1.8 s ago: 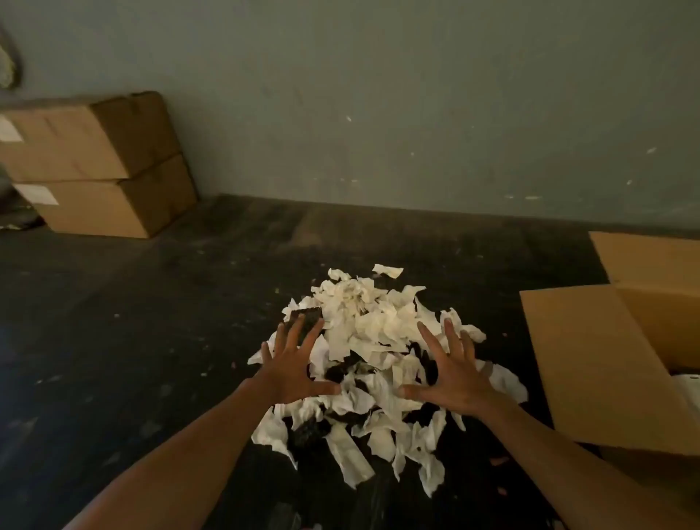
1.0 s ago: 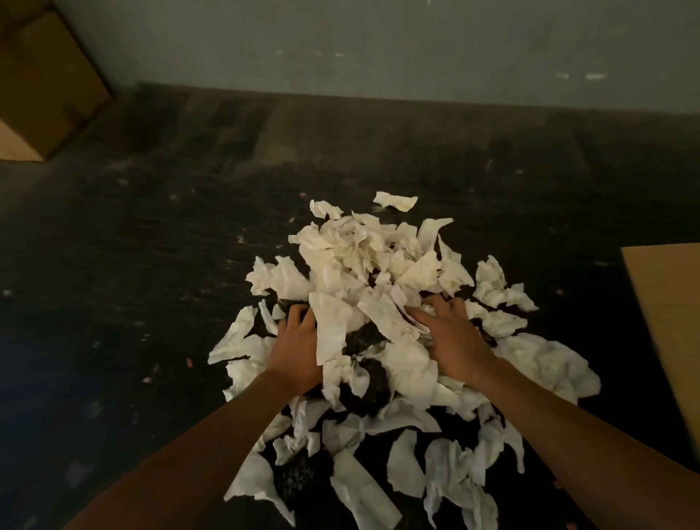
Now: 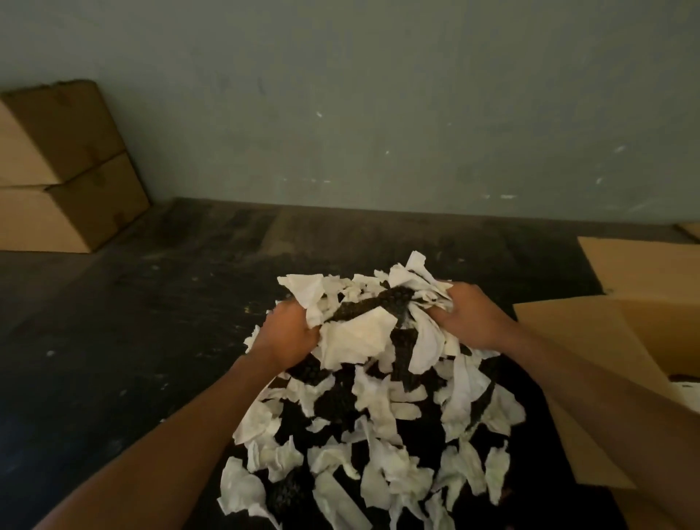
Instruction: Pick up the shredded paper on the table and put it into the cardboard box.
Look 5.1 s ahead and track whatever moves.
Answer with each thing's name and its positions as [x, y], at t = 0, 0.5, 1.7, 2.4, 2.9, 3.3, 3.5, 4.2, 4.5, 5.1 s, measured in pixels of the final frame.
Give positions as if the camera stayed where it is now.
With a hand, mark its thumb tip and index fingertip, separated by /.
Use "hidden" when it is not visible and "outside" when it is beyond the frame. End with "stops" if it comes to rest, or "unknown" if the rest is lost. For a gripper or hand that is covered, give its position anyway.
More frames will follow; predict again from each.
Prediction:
bunch of shredded paper: [372, 311] [599, 303] outside outside outside outside outside outside stops
white paper scrap: hidden hidden [661, 330] [661, 330] [661, 330] [661, 330] [661, 330] [661, 330] [603, 343] hidden
left hand: [314, 328]/[314, 316] [436, 291]/[425, 263] outside outside/[698, 355] outside/[666, 435] outside/[647, 435] outside/[644, 382] outside/[692, 375] [680, 409]/[681, 405] [680, 422]/[653, 377]
right hand: [422, 306]/[416, 306] [603, 277]/[624, 293] outside outside outside outside outside outside/[682, 290] [595, 341]/[559, 326] [678, 353]/[659, 347]

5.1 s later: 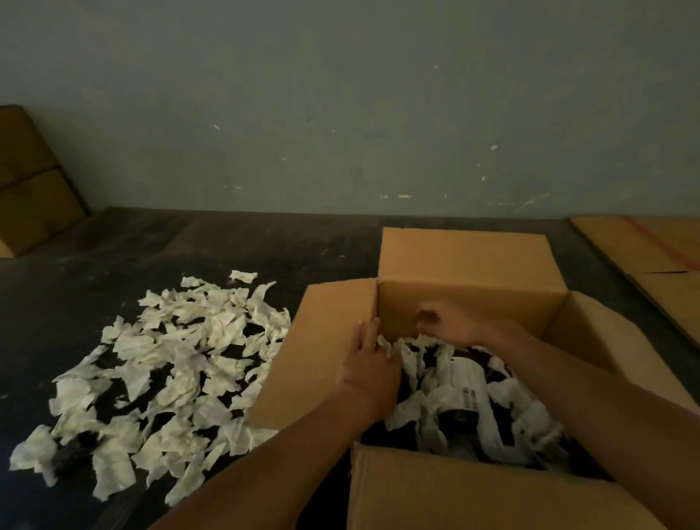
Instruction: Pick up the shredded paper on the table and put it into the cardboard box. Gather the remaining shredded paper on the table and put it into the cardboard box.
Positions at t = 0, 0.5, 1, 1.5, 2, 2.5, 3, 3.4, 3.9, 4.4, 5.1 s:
bunch of shredded paper: [465, 404] [483, 396] [486, 402] [479, 410] [473, 415] [471, 412] [435, 404] [435, 404] [435, 404] hidden hidden
bunch of shredded paper: [175, 377] [175, 377] [175, 377] [175, 377] [175, 377] [175, 377] [175, 377] [175, 377] [175, 377] [182, 365] [196, 355]
left hand: [393, 386]/[393, 349] [454, 448]/[434, 385] [418, 450]/[413, 442] [425, 383]/[431, 343] [418, 393]/[420, 357] [427, 389]/[424, 377] [334, 348]/[345, 310] [110, 441]/[116, 387] [54, 518]/[14, 471] [118, 452]/[105, 400] [118, 353]/[110, 328]
right hand: [417, 327]/[410, 323] [522, 459]/[514, 421] [530, 469]/[501, 441] [501, 422]/[489, 359] [524, 443]/[500, 385] [520, 415]/[506, 383] [391, 331]/[408, 288] [176, 420]/[201, 369] [207, 456]/[250, 423] [177, 402]/[208, 377] [263, 344]/[298, 335]

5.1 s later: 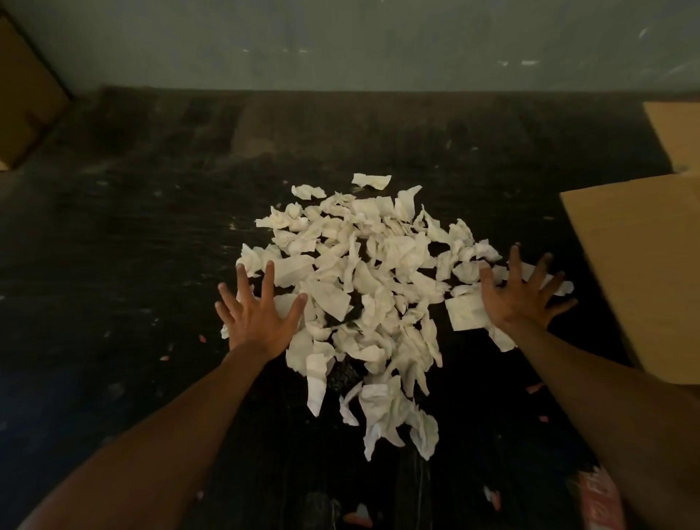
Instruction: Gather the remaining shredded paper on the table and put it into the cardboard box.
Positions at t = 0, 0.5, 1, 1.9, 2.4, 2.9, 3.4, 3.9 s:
bunch of shredded paper: [366, 284] [363, 284] [346, 294] [346, 315] [347, 314] [349, 303] [344, 306] [347, 336]
left hand: [305, 295]/[269, 262] [337, 321]/[320, 284] [258, 240]/[246, 235] [315, 243]/[323, 251] [294, 219]/[275, 197] [320, 219]/[321, 198] [309, 234]/[310, 227] [288, 388]/[277, 290]
right hand: [481, 267]/[512, 252] [394, 285]/[408, 267] [415, 196]/[421, 200] [360, 233]/[350, 241] [366, 181]/[379, 172] [328, 215]/[332, 204] [351, 236]/[341, 237] [384, 366]/[377, 276]

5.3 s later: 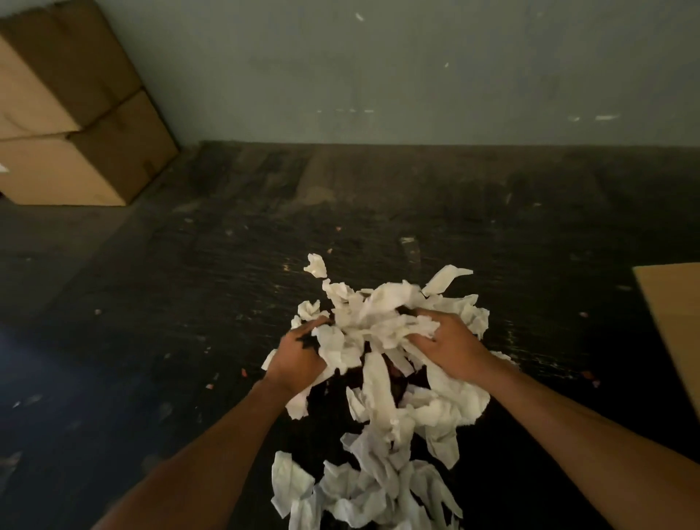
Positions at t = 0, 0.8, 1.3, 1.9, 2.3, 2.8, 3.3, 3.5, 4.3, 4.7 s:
bunch of shredded paper: [377, 333] [419, 331] [689, 399] outside outside outside outside outside outside outside
left hand: [331, 345]/[334, 325] [288, 334]/[290, 359] [468, 383]/[452, 405] outside outside outside outside outside outside outside
right hand: [404, 333]/[398, 319] [502, 333]/[499, 337] outside outside outside outside outside outside outside outside

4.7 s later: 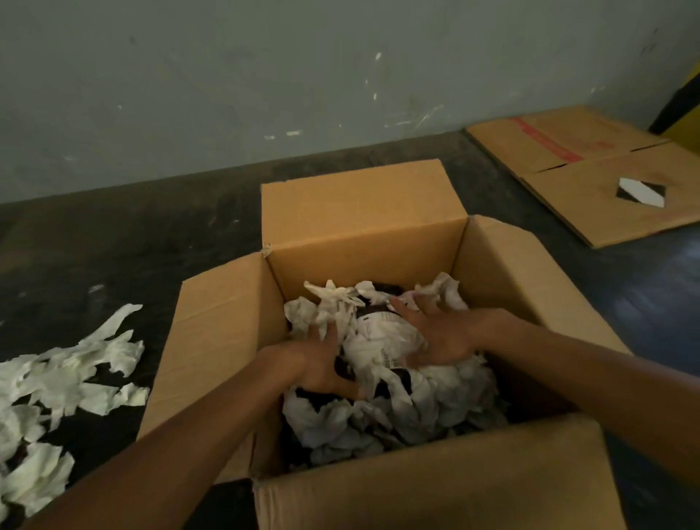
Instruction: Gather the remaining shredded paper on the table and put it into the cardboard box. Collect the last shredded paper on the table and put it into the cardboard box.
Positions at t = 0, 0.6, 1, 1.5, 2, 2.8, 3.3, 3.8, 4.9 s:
bunch of shredded paper: [385, 366] [383, 359] [374, 356] [374, 356] [374, 356] hidden hidden hidden hidden
bunch of shredded paper: [49, 393] [49, 393] [49, 393] [49, 393] [49, 393] [61, 410] [102, 412] [133, 411] [70, 445]
left hand: [366, 394]/[335, 313] [367, 426]/[348, 424] [346, 384]/[343, 378] [45, 480]/[57, 402] outside outside outside outside outside
right hand: [396, 362]/[391, 296] [439, 412]/[450, 391] [420, 344]/[430, 341] [149, 426]/[190, 330] outside outside [40, 346]/[71, 317] [32, 319]/[63, 305] outside/[27, 424]

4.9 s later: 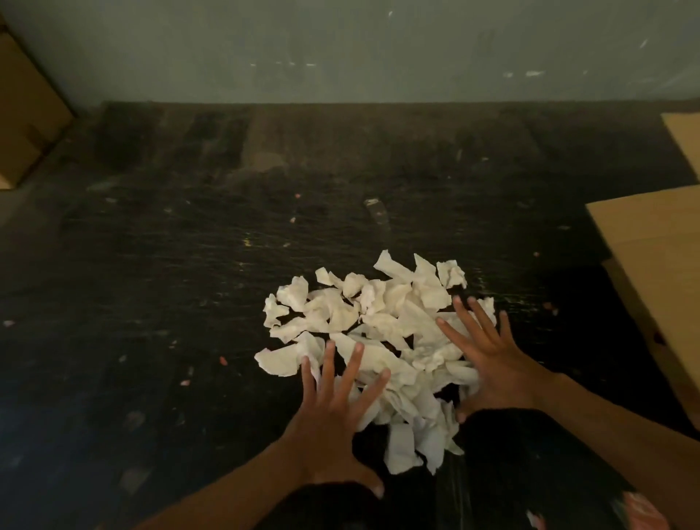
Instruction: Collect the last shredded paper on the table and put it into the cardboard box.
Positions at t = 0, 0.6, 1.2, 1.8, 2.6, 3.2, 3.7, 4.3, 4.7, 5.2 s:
bunch of shredded paper: [383, 344] [369, 314] [365, 322] [379, 271] [642, 251] outside outside [696, 292] outside outside
left hand: [385, 488]/[385, 366] [372, 359]/[365, 286] [347, 331]/[351, 292] [321, 318]/[312, 274] [647, 359]/[626, 305] outside outside outside outside outside
right hand: [453, 420]/[441, 314] [396, 346]/[377, 298] [392, 313]/[382, 289] [463, 256]/[456, 255] outside outside outside outside outside outside

